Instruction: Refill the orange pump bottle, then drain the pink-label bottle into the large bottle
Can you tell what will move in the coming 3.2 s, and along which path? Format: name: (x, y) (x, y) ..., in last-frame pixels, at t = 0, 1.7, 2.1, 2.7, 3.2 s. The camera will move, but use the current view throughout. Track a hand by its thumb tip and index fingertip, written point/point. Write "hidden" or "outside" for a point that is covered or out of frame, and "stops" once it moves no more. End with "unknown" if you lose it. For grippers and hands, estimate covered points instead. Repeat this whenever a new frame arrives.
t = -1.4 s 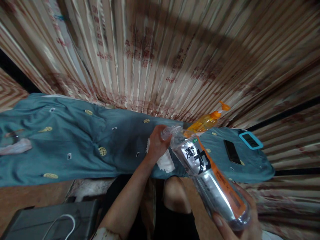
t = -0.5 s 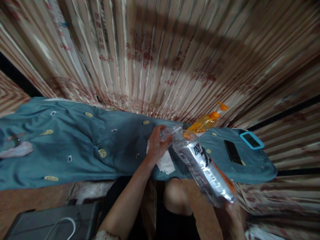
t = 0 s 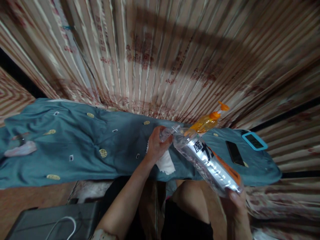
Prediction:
large clear bottle with silver and orange label: (208, 163) (218, 178) (220, 182) stops
right hand: (227, 188)/(224, 169) (223, 203)/(258, 179) (217, 201)/(261, 185) (210, 200)/(252, 181) (212, 202)/(261, 185)

